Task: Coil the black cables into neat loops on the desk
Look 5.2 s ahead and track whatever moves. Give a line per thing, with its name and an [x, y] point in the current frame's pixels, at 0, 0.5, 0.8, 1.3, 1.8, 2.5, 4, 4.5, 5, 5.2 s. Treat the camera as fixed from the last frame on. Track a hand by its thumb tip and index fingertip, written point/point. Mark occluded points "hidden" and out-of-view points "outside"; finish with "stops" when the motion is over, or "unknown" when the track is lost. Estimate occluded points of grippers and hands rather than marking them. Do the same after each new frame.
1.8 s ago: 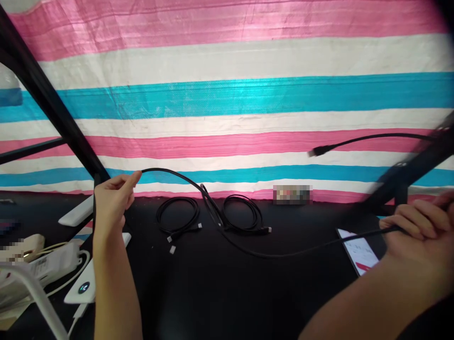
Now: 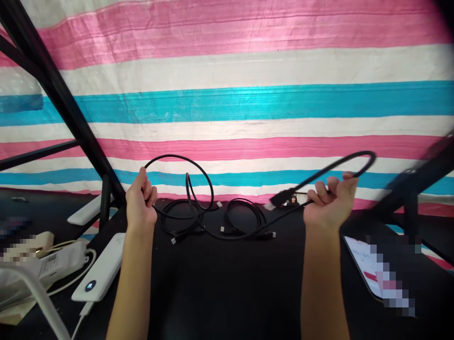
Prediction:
long black cable: [216, 235] [230, 223] [229, 205] [214, 201] [211, 207] [216, 191] [230, 171] [216, 181] [242, 211] [245, 221]
left hand: [149, 168]/[140, 189] [173, 176]/[169, 191] [194, 183]/[190, 190] [167, 170]/[165, 193] [160, 174]/[159, 190] [195, 175]/[189, 197] [142, 165]/[147, 178] [180, 176]/[189, 179] [212, 197]/[218, 200] [224, 208]/[223, 199]
right hand: [343, 173]/[344, 181] [309, 174]/[310, 167] [265, 183]/[258, 178] [247, 186]/[236, 190] [246, 182]/[237, 186] [224, 208]/[220, 207] unknown

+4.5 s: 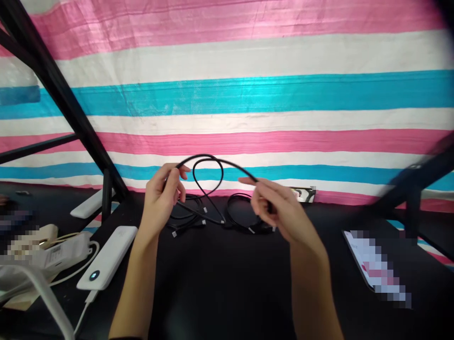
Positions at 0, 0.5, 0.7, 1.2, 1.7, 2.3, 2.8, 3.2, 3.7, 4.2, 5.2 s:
long black cable: [216, 175] [242, 204] [245, 214] [260, 191] [264, 208] [287, 218] [279, 214] [272, 211] [246, 198] [243, 190] [230, 206]
left hand: [179, 168]/[189, 172] [212, 190]/[218, 193] [224, 202]/[223, 192] [126, 162]/[133, 170] [139, 163]/[155, 158] [210, 198]/[220, 193] [233, 201]/[233, 178] [239, 200]/[241, 197] [220, 188]/[221, 187] [184, 169]/[190, 172] [206, 176]/[209, 183]
right hand: [255, 182]/[239, 180] [246, 188]/[229, 194] [233, 200]/[227, 216] [335, 181]/[317, 177] [333, 194]/[307, 193] [352, 216]/[318, 209] unknown

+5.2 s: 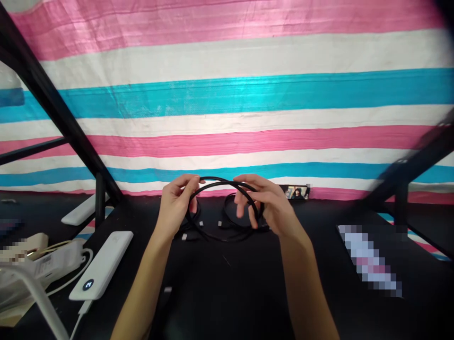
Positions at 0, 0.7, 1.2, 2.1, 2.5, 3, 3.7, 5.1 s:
long black cable: [226, 206] [278, 183] [282, 178] [242, 191] [231, 207] [230, 204] [222, 194] [221, 218]
left hand: [201, 176]/[204, 184] [197, 182]/[199, 193] [206, 203]/[200, 204] [206, 208]/[206, 208] [199, 181]/[200, 182] [221, 205]/[216, 183] [190, 172]/[182, 189] [210, 195]/[200, 219]
right hand: [247, 191]/[233, 180] [336, 159]/[310, 162] [352, 158]/[333, 161] [267, 168]/[263, 180] [235, 197]/[229, 179] [235, 204]/[228, 184] [254, 177]/[234, 185] [235, 196]/[220, 190]

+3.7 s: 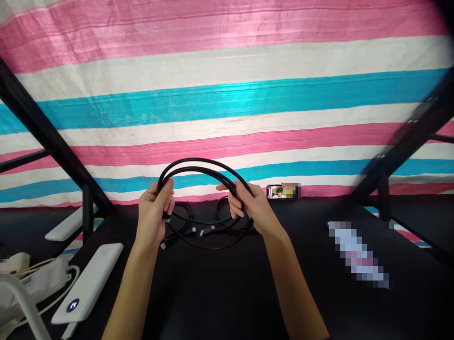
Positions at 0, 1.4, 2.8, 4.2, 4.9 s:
long black cable: [206, 200] [205, 225] [203, 211] [214, 190] [208, 192]
left hand: [174, 180]/[166, 197] [192, 202]/[184, 227] [166, 183]/[154, 209] [178, 195]/[176, 209] [180, 186]/[160, 220]
right hand: [234, 182]/[217, 191] [219, 202]/[203, 196] [220, 194]/[231, 214] [253, 178]/[265, 206] [243, 176]/[256, 196]

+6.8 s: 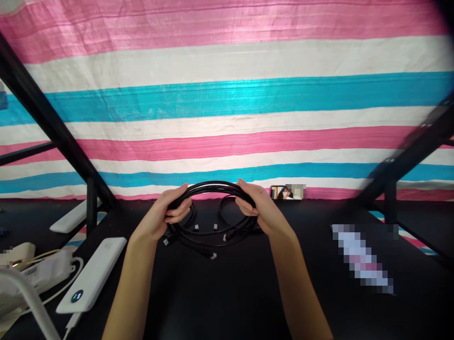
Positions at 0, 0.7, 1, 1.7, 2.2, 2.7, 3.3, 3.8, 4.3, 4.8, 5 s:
long black cable: [212, 213] [212, 217] [212, 216] [210, 217] [213, 217] [212, 217] [215, 222] [214, 221] [217, 220] [221, 198] [202, 184]
left hand: [189, 183]/[176, 209] [187, 189]/[191, 213] [185, 187]/[194, 208] [194, 193]/[203, 184] [206, 199]/[210, 187] [198, 184]/[182, 207] [209, 194]/[204, 212] [209, 195]/[216, 191] [214, 197]/[217, 195] [197, 180]/[183, 205] [176, 177]/[168, 202]
right hand: [236, 178]/[246, 202] [240, 184]/[230, 197] [240, 181]/[224, 182] [226, 194]/[214, 178] [233, 191]/[216, 190] [219, 198]/[217, 176] [226, 188]/[211, 188] [223, 189]/[214, 188] [220, 196]/[219, 191] [246, 173]/[243, 167] [225, 178]/[230, 198]

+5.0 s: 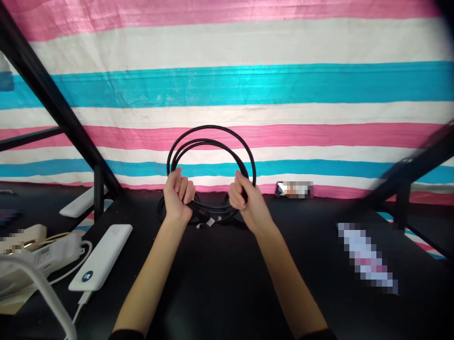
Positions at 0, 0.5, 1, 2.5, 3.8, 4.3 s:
long black cable: [211, 175] [226, 179] [225, 196] [226, 211] [228, 212] [226, 203]
left hand: [184, 167]/[176, 192] [195, 168]/[186, 189] [196, 169]/[206, 179] [221, 192]/[228, 179] [224, 190]/[227, 182] [214, 180]/[215, 181]
right hand: [236, 169]/[240, 191] [264, 164]/[268, 183] [256, 167]/[248, 187] [231, 185]/[226, 178] [232, 185]/[229, 179] [236, 178]/[234, 169]

